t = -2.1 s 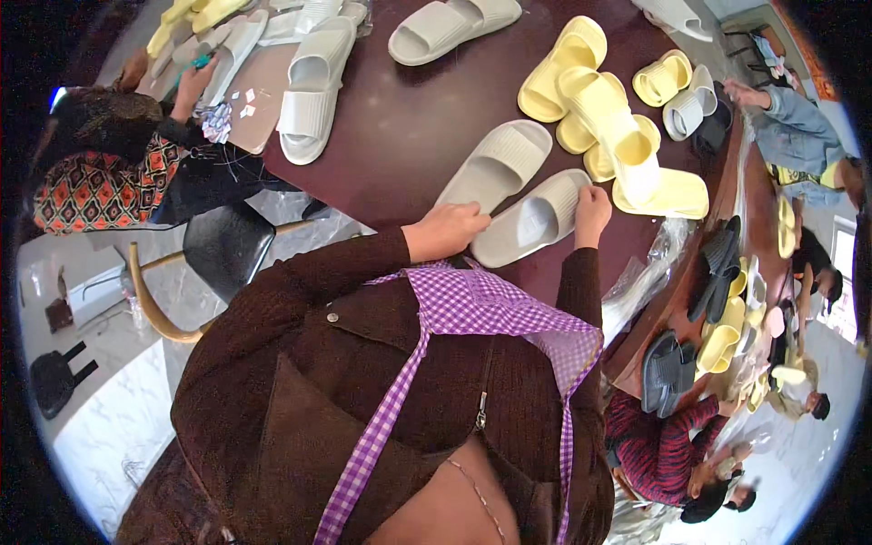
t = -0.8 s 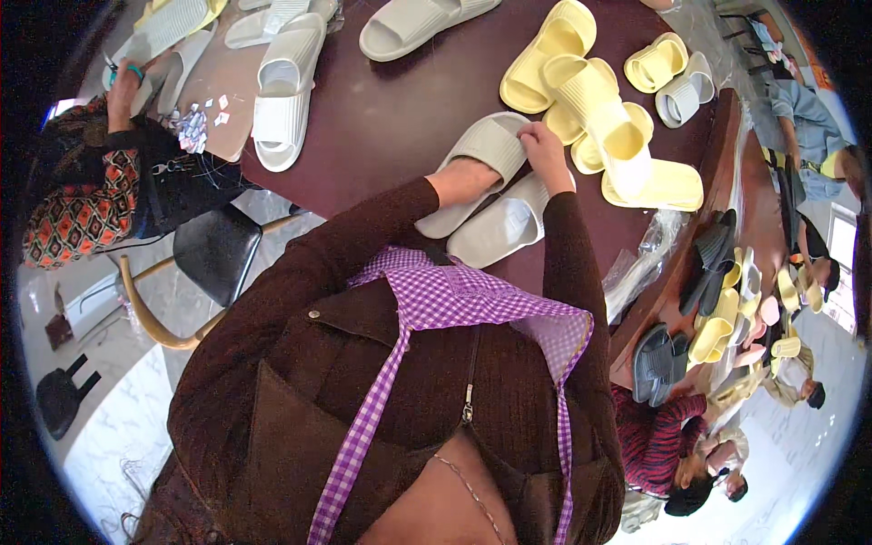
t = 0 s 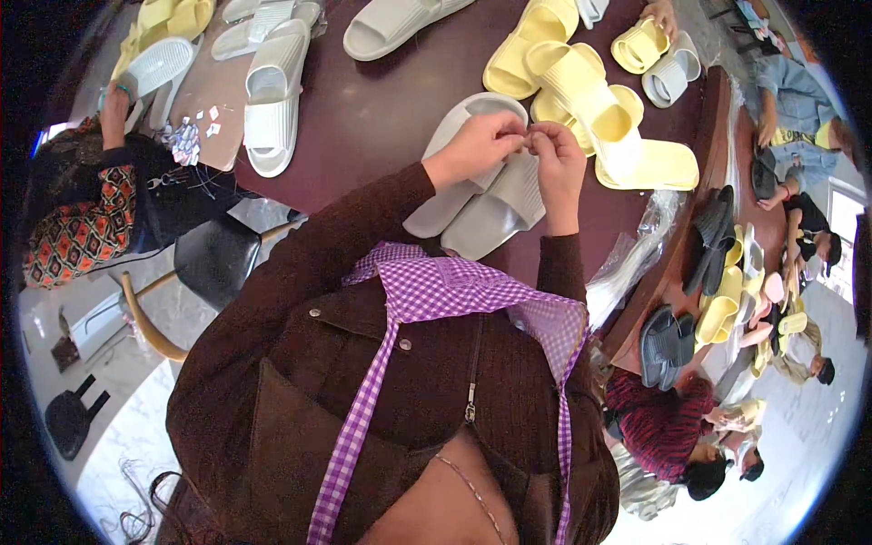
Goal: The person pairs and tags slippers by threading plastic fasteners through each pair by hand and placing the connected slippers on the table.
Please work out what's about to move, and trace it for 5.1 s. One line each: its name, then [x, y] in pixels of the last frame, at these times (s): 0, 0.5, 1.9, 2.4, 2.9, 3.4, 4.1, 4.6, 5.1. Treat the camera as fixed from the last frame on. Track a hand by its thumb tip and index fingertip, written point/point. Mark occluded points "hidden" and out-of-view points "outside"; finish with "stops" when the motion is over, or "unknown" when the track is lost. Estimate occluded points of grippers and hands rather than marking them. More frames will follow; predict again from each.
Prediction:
grey slipper: [461, 157] [461, 157] [461, 157] [461, 157] [461, 157] [461, 157] [478, 174] [712, 262] [725, 283]
grey slipper: [497, 211] [497, 211] [497, 211] [497, 211] [497, 211] [497, 211] [534, 201] [748, 288] [747, 320]
grey slipper: [277, 75] [277, 75] [277, 75] [277, 75] [277, 75] [277, 75] [308, 80] [424, 118] [476, 167]
grey slipper: [271, 128] [271, 128] [271, 128] [271, 128] [271, 128] [271, 128] [315, 136] [474, 152] [539, 211]
thin clear plastic fastener: [529, 138] [540, 146] [522, 162] [523, 162] [531, 168] hidden hidden hidden hidden
left hand: [518, 145]/[522, 138] [513, 143]/[517, 141] [515, 155]/[520, 152] [516, 157]/[521, 152] [520, 170]/[524, 169] [425, 111]/[423, 91] [313, 101]/[306, 98] [445, 119]/[449, 116] [523, 208]/[536, 195]
right hand: [537, 135]/[534, 129] [543, 163]/[539, 153] [527, 180]/[528, 174] [528, 180]/[528, 174] [540, 178]/[537, 174] [576, 179]/[578, 169] [506, 184]/[517, 189] [732, 307]/[736, 308] [562, 233]/[563, 222]

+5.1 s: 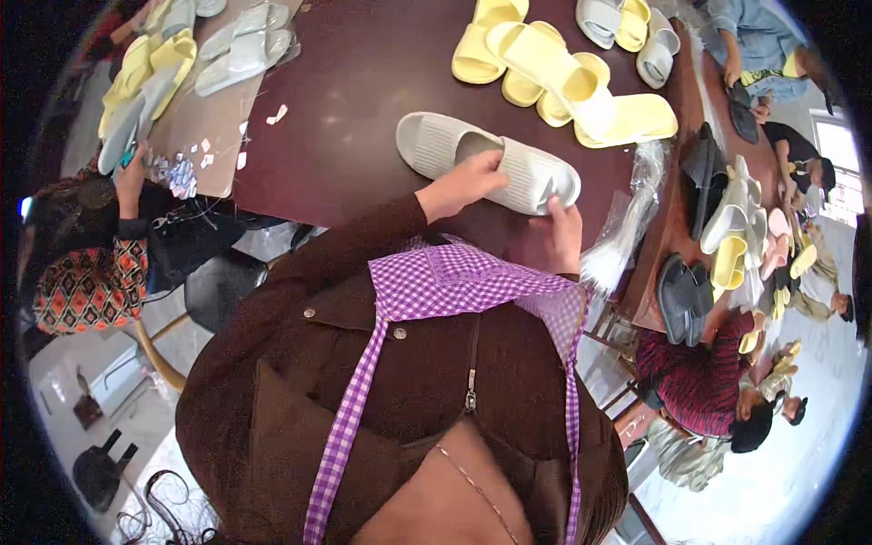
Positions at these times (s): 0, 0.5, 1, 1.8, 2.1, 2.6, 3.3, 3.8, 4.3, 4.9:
grey slipper: [456, 150] [447, 150] [388, 145] [422, 148] stops
grey slipper: [525, 178] [509, 185] [548, 210] [497, 169] stops
left hand: [507, 174]/[517, 162] [399, 141]/[401, 143] [334, 111]/[342, 108] [381, 142]/[382, 133] [394, 157]/[398, 154] [411, 177]/[414, 172] [423, 178]/[428, 174] [500, 220]/[501, 214] [591, 228]/[590, 224] [590, 223]/[590, 227]
right hand: [552, 199]/[552, 190] [547, 211]/[538, 204] [603, 232]/[601, 225] [549, 231]/[552, 230] [591, 244]/[590, 243] [601, 234]/[601, 242] [583, 250]/[577, 251] [584, 239]/[581, 243] [577, 240]/[571, 243] [594, 230]/[592, 228]

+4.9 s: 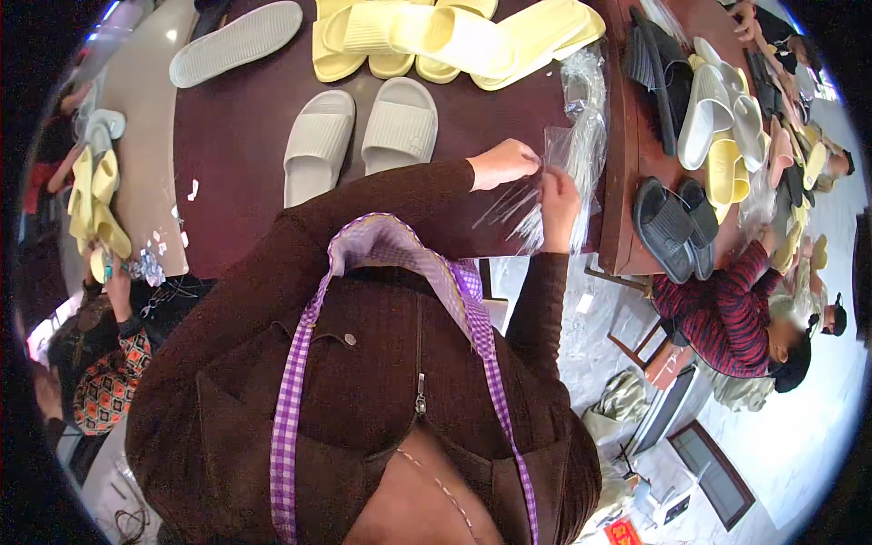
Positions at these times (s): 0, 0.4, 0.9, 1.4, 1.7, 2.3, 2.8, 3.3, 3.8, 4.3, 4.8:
grey slipper: [399, 136] [399, 136] [399, 136] [399, 136] [399, 136] [399, 136] [399, 136] [399, 136] [402, 149] [403, 152] [420, 154]
thin clear plastic fastener: [537, 173] [482, 212] [449, 201] [399, 186] [390, 199] [368, 234] [360, 252] [362, 232] [392, 185] [393, 178] hidden
left hand: [534, 169]/[538, 172] [512, 178]/[518, 174] [400, 202]/[408, 194] [382, 203]/[394, 195] [368, 186]/[381, 185] [348, 223]/[355, 226] [339, 245]/[344, 248] [339, 240]/[345, 241] [362, 177]/[372, 180] [355, 168]/[363, 177] [356, 164]/[363, 174]
right hand: [546, 175]/[545, 171] [560, 158]/[562, 157] [568, 152]/[571, 153] [411, 192]/[402, 180] [402, 200]/[399, 196] [385, 222]/[383, 228] [375, 244]/[375, 249] [379, 209]/[380, 215] [395, 163]/[400, 174] [412, 163]/[415, 177] [451, 98]/[459, 113]

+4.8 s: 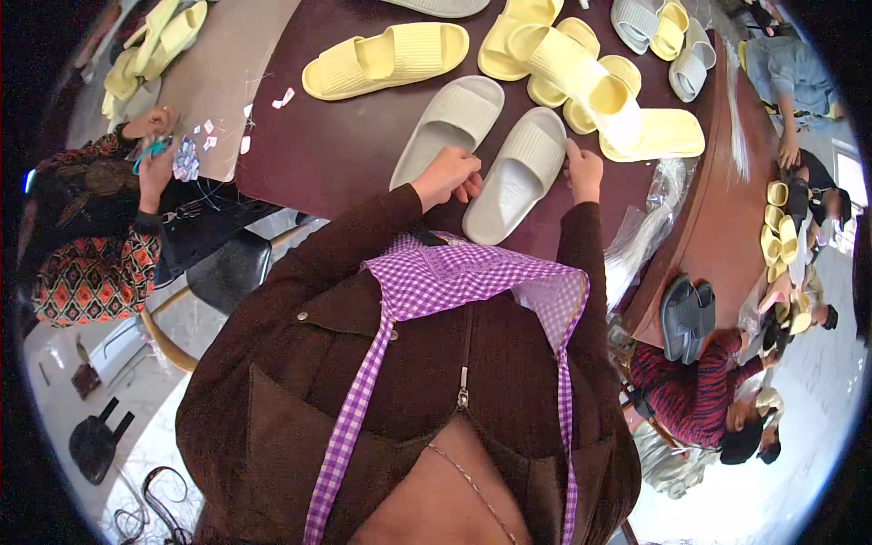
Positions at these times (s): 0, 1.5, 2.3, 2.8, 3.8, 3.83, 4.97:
grey slipper: [448, 131] [456, 129] [446, 152] [446, 152] [446, 152] [446, 152] [478, 153]
grey slipper: [516, 174] [504, 179] [507, 197] [507, 197] [507, 197] [507, 197] [537, 178]
thin clear plastic fastener: hidden [505, 117] [530, 139] [528, 149] [525, 152] [525, 151] hidden
left hand: [479, 162]/[478, 174] [480, 136]/[478, 128] [515, 136]/[522, 140] [520, 149]/[527, 160] [520, 154]/[523, 154] [519, 154]/[522, 155] [408, 68]/[407, 61]
right hand: [568, 143]/[567, 158] [520, 115]/[524, 115] [552, 143]/[549, 132] [544, 158]/[546, 151] [537, 159]/[540, 151] [536, 158]/[540, 151] [502, 167]/[520, 167]

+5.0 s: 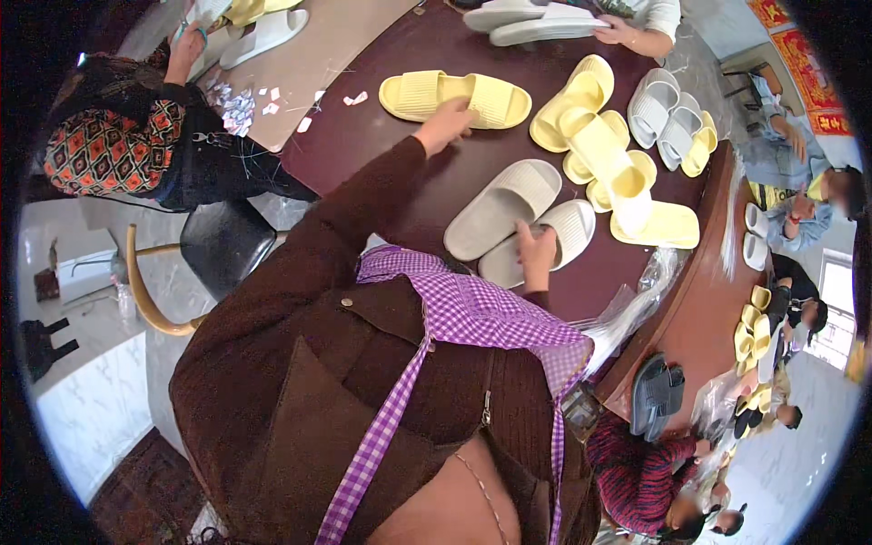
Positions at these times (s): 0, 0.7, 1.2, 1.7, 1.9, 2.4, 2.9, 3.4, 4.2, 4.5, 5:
grey slipper: [501, 208] [700, 321] [713, 325] stops
grey slipper: [548, 243] [721, 337] [707, 359] stops
yellow slipper: [429, 97] [455, 132] [454, 135] [424, 145] [454, 172] [483, 179] stops
yellow slipper: [489, 104] [509, 148] [509, 156] [562, 225] [557, 244] [532, 214] stops
thin clear plastic fastener: hidden hidden hidden hidden hidden hidden hidden hidden [576, 323] [529, 281] [501, 252]
left hand: [474, 112]/[473, 107] [403, 118]/[396, 112] [416, 132]/[415, 136] [387, 104]/[391, 107] [451, 116]/[458, 117] [448, 164]/[450, 157] [455, 206]/[459, 206] [449, 210]/[454, 210] [466, 217]/[469, 218] [507, 245]/[510, 245] [483, 215]/[491, 224]
right hand: [522, 224]/[536, 229] [713, 340]/[719, 340] [552, 188]/[546, 190] [617, 238]/[612, 236] [613, 230]/[618, 223] [586, 302]/[588, 299] [586, 331]/[586, 332] [610, 307]/[609, 315] [617, 320]/[612, 317] [542, 283]/[540, 282] [513, 278]/[515, 276]

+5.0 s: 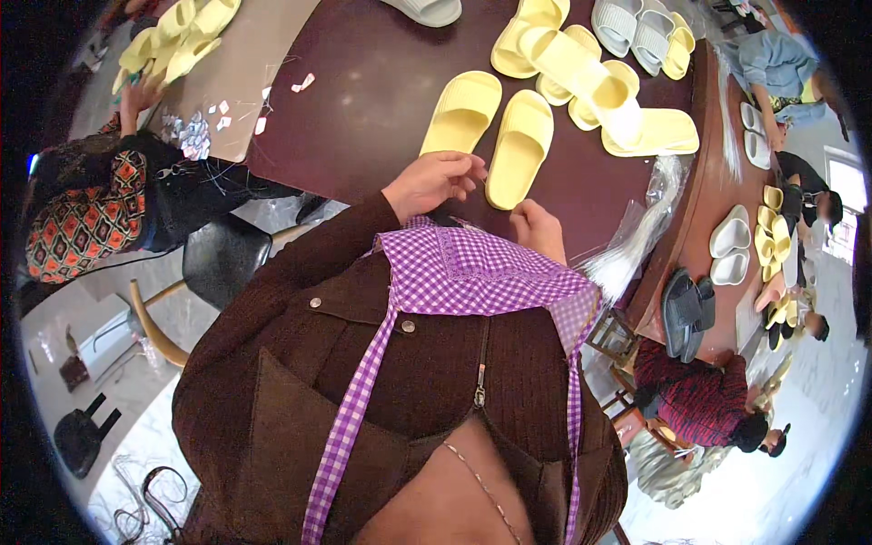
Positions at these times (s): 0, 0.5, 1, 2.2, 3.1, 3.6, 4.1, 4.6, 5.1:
yellow slipper: [519, 149] [519, 149] [522, 145] [524, 148] [524, 152] [526, 153] [519, 159] [518, 157] [516, 169]
thin clear plastic fastener: [497, 195] [478, 214] [505, 167] [526, 155] [503, 158] [491, 160] hidden hidden hidden
left hand: [469, 162]/[480, 168] [461, 187]/[467, 193] [494, 169]/[499, 175] [501, 155]/[507, 158] [504, 152]/[510, 157] [496, 172]/[504, 181] [485, 125]/[489, 123] [495, 132]/[488, 134] [490, 133]/[492, 136]
right hand: [517, 218]/[519, 216] [499, 215]/[505, 210] [523, 162]/[518, 154] [560, 120]/[558, 116] [530, 101]/[532, 104] [543, 101]/[544, 103] [529, 103]/[530, 101] [517, 88]/[516, 88] [497, 93]/[497, 95]

